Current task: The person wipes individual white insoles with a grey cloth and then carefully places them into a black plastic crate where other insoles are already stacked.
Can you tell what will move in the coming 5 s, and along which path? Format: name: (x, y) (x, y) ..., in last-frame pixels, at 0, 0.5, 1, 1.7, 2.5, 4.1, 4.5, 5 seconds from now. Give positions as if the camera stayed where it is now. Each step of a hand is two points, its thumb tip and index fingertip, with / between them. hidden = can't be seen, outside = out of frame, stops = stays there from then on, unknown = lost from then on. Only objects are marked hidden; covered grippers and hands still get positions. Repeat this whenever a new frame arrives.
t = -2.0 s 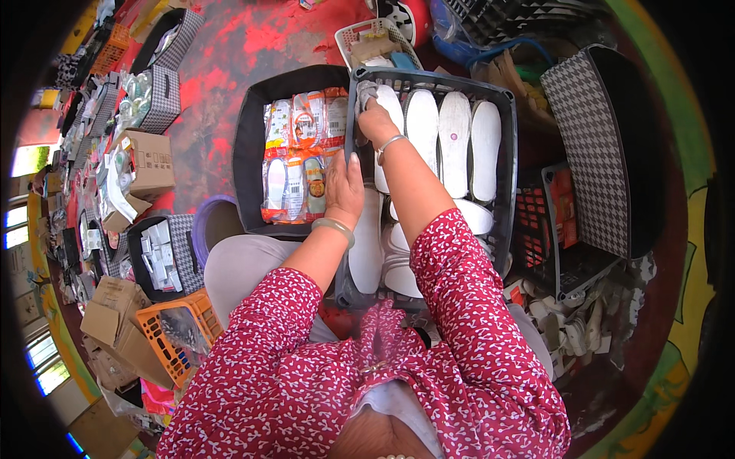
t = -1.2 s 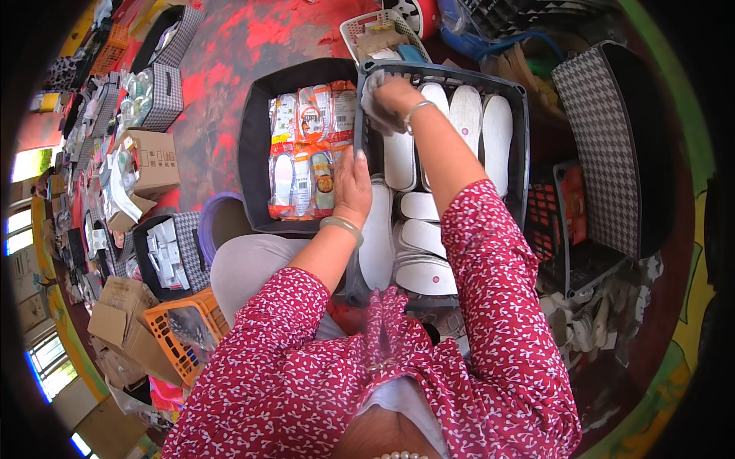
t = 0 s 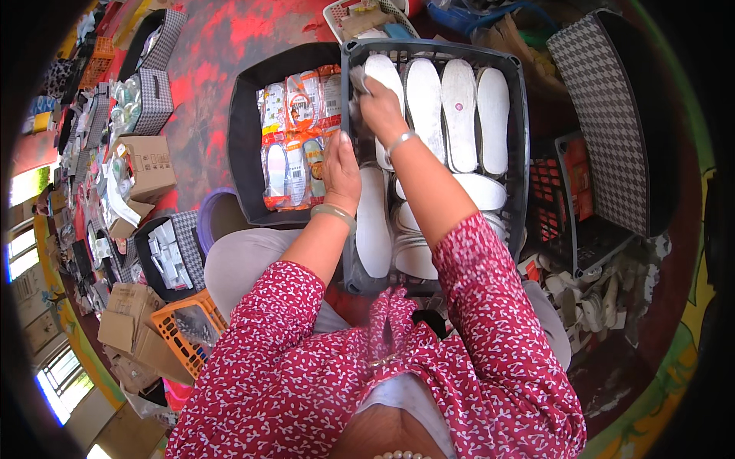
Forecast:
grey cloth: (358, 80) (364, 131) (360, 116) (366, 237) (379, 151) (424, 128) (356, 196) (359, 233)
left hand: (344, 140)/(342, 132) (329, 133)/(337, 126) (323, 133)/(337, 125) (303, 172)/(334, 167) (331, 190)/(337, 182) (327, 192)/(355, 186) (308, 191)/(343, 179) (312, 196)/(348, 191)
right hand: (364, 94)/(356, 83) (363, 147)/(359, 136) (366, 132)/(358, 121) (367, 215)/(355, 216) (396, 134)/(386, 127) (443, 109)/(434, 102) (359, 209)/(360, 203) (358, 258)/(359, 251)

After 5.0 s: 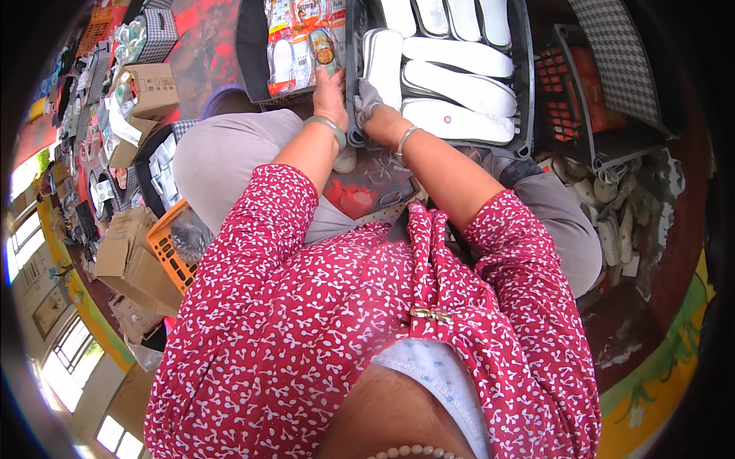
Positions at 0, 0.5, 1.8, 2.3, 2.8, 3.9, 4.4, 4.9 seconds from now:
grey cloth: (366, 101) (394, 88) (368, 113) (359, 131) (362, 138) (526, 130) (516, 113) (515, 63)
left hand: (318, 68)/(355, 68) (318, 70)/(353, 69) (319, 69)/(357, 66) (320, 70)/(356, 71) (302, 70)/(335, 63) (386, 87)/(387, 85) (367, 40)/(347, 18) (357, 46)/(340, 33)
right hand: (365, 124)/(367, 123) (415, 83)/(396, 80) (370, 118)/(368, 109) (376, 145)/(361, 127) (380, 147)/(381, 143) (526, 144)/(517, 121) (519, 119)/(522, 104) (525, 67)/(526, 59)

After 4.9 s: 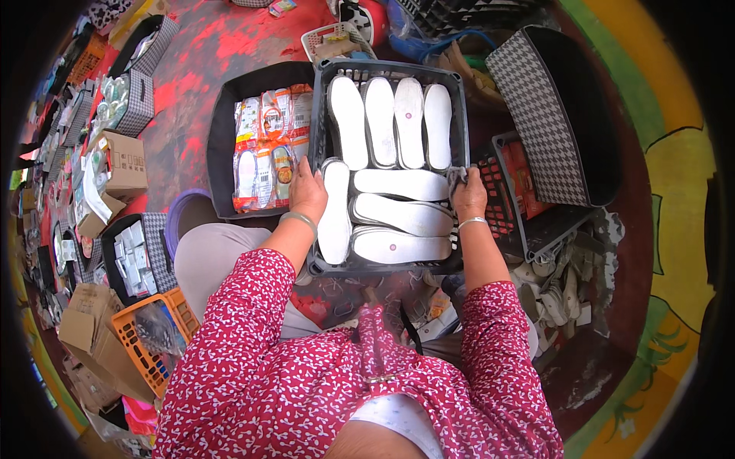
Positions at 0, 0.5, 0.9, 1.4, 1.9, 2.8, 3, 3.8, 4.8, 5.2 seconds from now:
grey cloth: (456, 179) (468, 169) (499, 243) (463, 249) (408, 253) (402, 262) (412, 262) (368, 265) (412, 264) (428, 263)
black plastic crate of white insoles: (389, 168) (392, 172) (391, 186) stops
left hand: (317, 172)/(303, 156) (316, 169)/(301, 157) (343, 177)/(331, 146) (404, 257)/(425, 253) (405, 250)/(427, 244) (414, 252)/(435, 248) (414, 253)/(436, 249) (411, 252)/(436, 248) (411, 249)/(432, 244) (411, 250)/(432, 242)
right hand: (465, 181)/(466, 173) (466, 171)/(476, 160) (505, 253)/(503, 240) (467, 255)/(469, 242) (416, 263)/(416, 263) (419, 272)/(416, 270) (425, 270)/(420, 267) (385, 269)/(376, 267) (418, 262)/(408, 255) (440, 266)/(428, 262)

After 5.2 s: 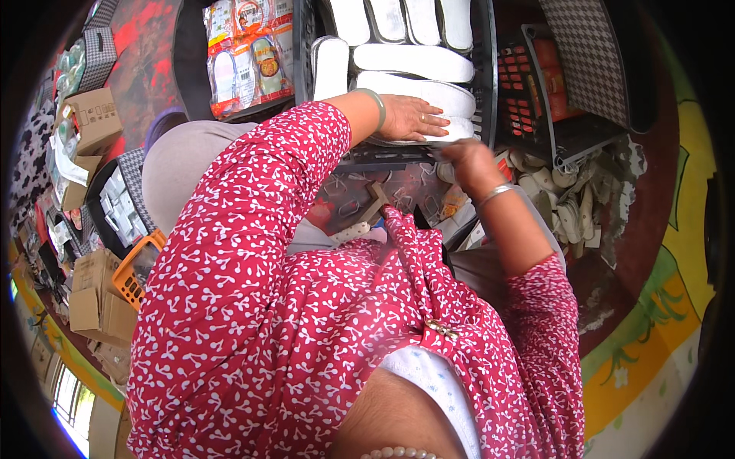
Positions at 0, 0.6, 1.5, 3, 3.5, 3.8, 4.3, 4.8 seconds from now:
grey cloth: (441, 154) (364, 151) (329, 144) (332, 186) (352, 125) (301, 119) (302, 22) outside
left hand: (422, 138)/(445, 131) (387, 92)/(405, 71) (294, 57)/(299, 60) (288, 55)/(300, 59) (300, 104)/(346, 75) (294, 86)/(288, 67) (312, 49)/(301, 32) outside
right hand: (455, 158)/(442, 153) (381, 159)/(363, 144) (355, 161)/(328, 144) (350, 192)/(344, 185) (362, 110)/(342, 109) (381, 120)/(382, 90) (414, 196)/(406, 176) (446, 209)/(440, 186)

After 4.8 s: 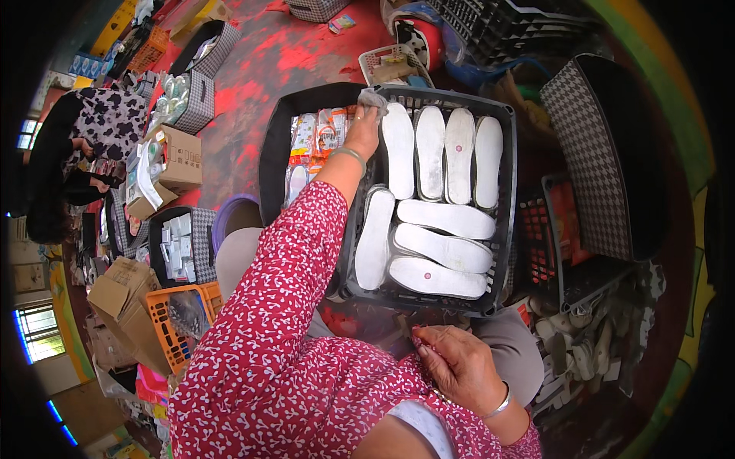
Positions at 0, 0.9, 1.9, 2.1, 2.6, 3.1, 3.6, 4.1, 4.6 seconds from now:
grey cloth: (372, 101) (376, 99) (372, 146) (379, 138) (378, 134) (356, 123) (364, 148) (372, 147) (373, 176)
left hand: (374, 122)/(376, 103) (376, 119)/(377, 113) (354, 186)/(354, 183) (372, 180)/(369, 176) (378, 173)/(378, 168) (345, 166)/(351, 166) (359, 178)/(359, 171) (371, 170)/(371, 167) (346, 183)/(348, 179)
right hand: (424, 351)/(424, 333) (432, 361)/(429, 340) (429, 369)/(427, 347) (430, 365)/(427, 344) (432, 363)/(429, 343) (428, 372)/(423, 352) (425, 365)/(422, 340) (422, 366)/(419, 343) (421, 380)/(417, 359)

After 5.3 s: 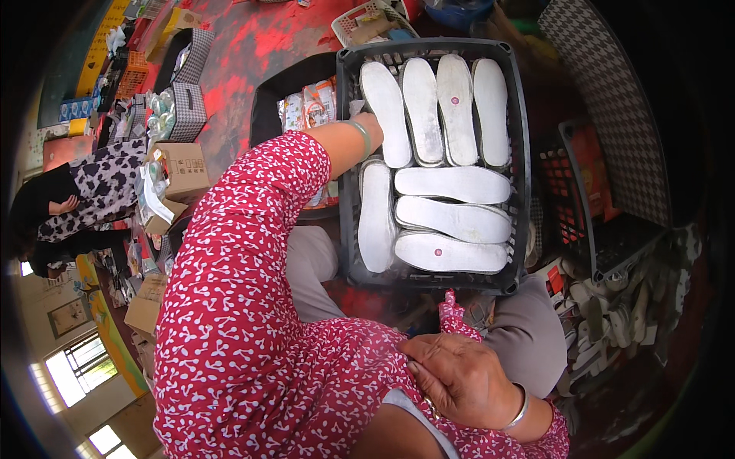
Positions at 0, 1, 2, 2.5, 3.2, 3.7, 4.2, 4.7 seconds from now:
grey cloth: hidden (379, 235) (399, 258) (369, 136) (360, 79) (377, 133) (381, 136) (389, 122)
left hand: (375, 140)/(378, 136) (362, 221)/(377, 198) (346, 197)/(358, 182) (359, 166)/(347, 145) (358, 167)/(347, 145) (360, 166)/(348, 144) (360, 165)/(350, 145) (351, 165)/(342, 148)
right hand: (417, 366)/(410, 347) (417, 297)/(432, 242) (400, 221)/(389, 242) (369, 121)/(361, 125) (365, 89)/(364, 74) (378, 126)/(377, 125) (376, 121)/(374, 126) (398, 108)/(394, 94)

